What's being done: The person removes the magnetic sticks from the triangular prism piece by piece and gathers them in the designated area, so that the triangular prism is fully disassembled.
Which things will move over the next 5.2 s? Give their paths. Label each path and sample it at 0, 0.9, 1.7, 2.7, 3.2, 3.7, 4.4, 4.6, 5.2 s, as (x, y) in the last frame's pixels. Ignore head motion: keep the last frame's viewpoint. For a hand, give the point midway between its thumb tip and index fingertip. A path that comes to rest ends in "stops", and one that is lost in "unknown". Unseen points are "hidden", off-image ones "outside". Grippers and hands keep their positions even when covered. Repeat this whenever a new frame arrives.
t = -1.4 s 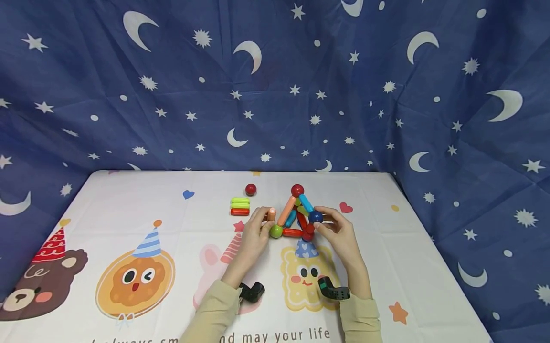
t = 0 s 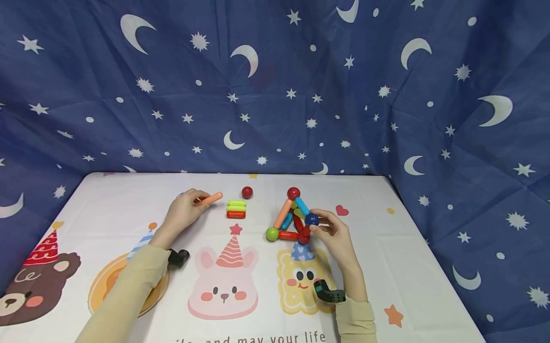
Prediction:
long peach magnetic stick: (283, 213) (283, 213) (283, 213) (283, 215) (285, 208) (286, 207) (279, 212) (277, 219) (272, 221)
left hand: (208, 202) (203, 204) (223, 191) (287, 200) (290, 203) (291, 203) (285, 210) (281, 220) (274, 227)
right hand: (310, 218) (310, 218) (311, 213) (292, 190) stops

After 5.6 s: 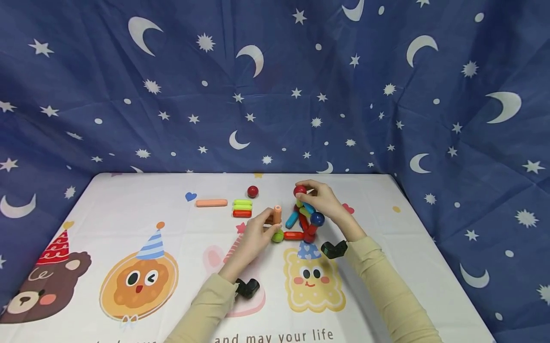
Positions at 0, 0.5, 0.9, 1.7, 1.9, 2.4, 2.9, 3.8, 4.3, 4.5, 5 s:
long peach magnetic stick: (277, 216) (245, 210) (213, 208) (205, 214) (205, 214) (204, 212) stops
short blue magnetic stick: (292, 220) (292, 220) (292, 220) (295, 217) (298, 216) (305, 218) stops
magnetic stick-and-ball frame: (307, 214) (307, 214) (307, 214) (314, 213) (319, 214) (321, 221) stops
left hand: (280, 220) (246, 212) (211, 210) (199, 214) (196, 214) (194, 211) (195, 209) (249, 215) (281, 232) (284, 236) (285, 239)
right hand: (295, 189) (295, 190) (295, 190) (310, 187) (319, 188) (329, 202) (329, 207) (335, 213) (305, 233) (295, 235) (289, 239)

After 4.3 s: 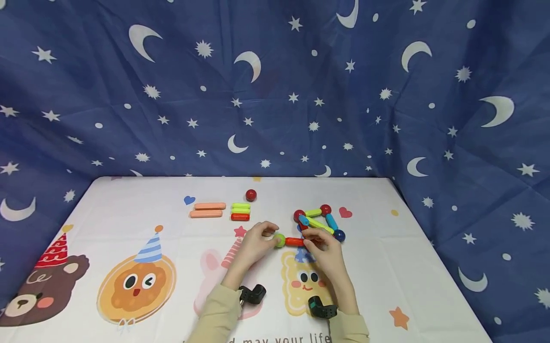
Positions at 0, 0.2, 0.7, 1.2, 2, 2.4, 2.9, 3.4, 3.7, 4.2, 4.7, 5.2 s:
green magnetic ball: (278, 240) (279, 240) (279, 241) (279, 243) (241, 206) (234, 191) stops
left hand: (279, 235) (282, 239) (283, 242) (282, 244) (242, 208) (235, 191) (239, 193) (238, 189) (237, 189) (255, 209) (288, 231) (300, 244)
right hand: (303, 236) (293, 238) (287, 242) (287, 242) (288, 243) (290, 242) (290, 243) (290, 243) (292, 241) (300, 238) (307, 238) (308, 241)

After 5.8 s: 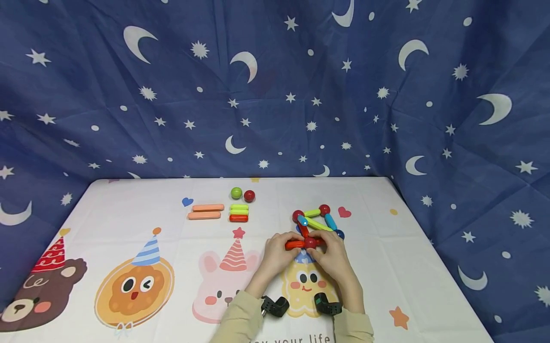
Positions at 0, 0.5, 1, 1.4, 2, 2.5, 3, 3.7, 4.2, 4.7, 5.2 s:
short red magnetic stick: (295, 244) (295, 243) (278, 236) (254, 228) (236, 222) stops
left hand: (301, 244) (300, 244) (284, 236) (254, 227) (232, 223) (230, 223) (230, 222) (254, 220) (289, 217) (304, 219) (301, 211)

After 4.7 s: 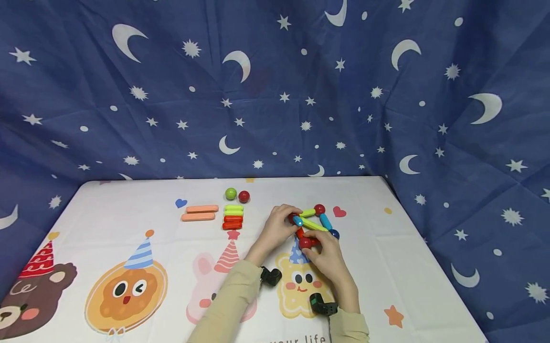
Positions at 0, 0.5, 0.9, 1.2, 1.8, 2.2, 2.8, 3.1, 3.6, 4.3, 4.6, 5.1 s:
short blue magnetic stick: (297, 221) (293, 212) (290, 209) (288, 206) (271, 207) (248, 217) (233, 228) stops
left hand: (299, 219) (296, 211) (294, 211) (292, 208) (274, 209) (251, 217) (234, 228) (230, 232) (223, 233) (225, 231) (224, 227) (251, 231)

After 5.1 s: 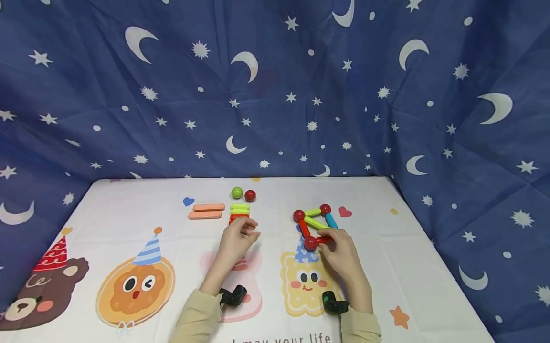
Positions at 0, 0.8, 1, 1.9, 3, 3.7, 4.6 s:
red magnetic ball: (310, 243) (310, 242) (310, 242) (300, 242) (299, 244) (250, 207) (224, 192)
left hand: (257, 230) (306, 242) (307, 243) (303, 242) (300, 244) (251, 207) (224, 191)
right hand: (317, 239) (316, 241) (315, 241) (306, 241) (305, 243) (307, 244) (314, 243)

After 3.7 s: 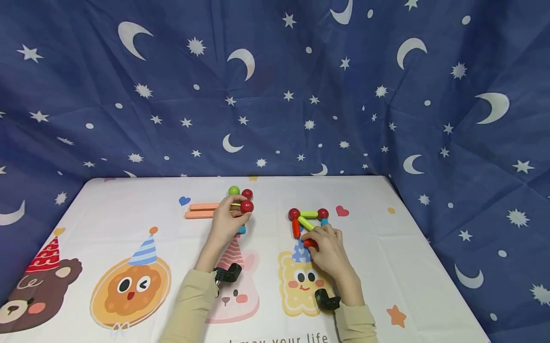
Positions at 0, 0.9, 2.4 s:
red magnetic ball: (247, 207) (221, 192) (220, 192)
left hand: (248, 207) (221, 190) (217, 185)
right hand: (305, 243) (311, 242) (324, 240)

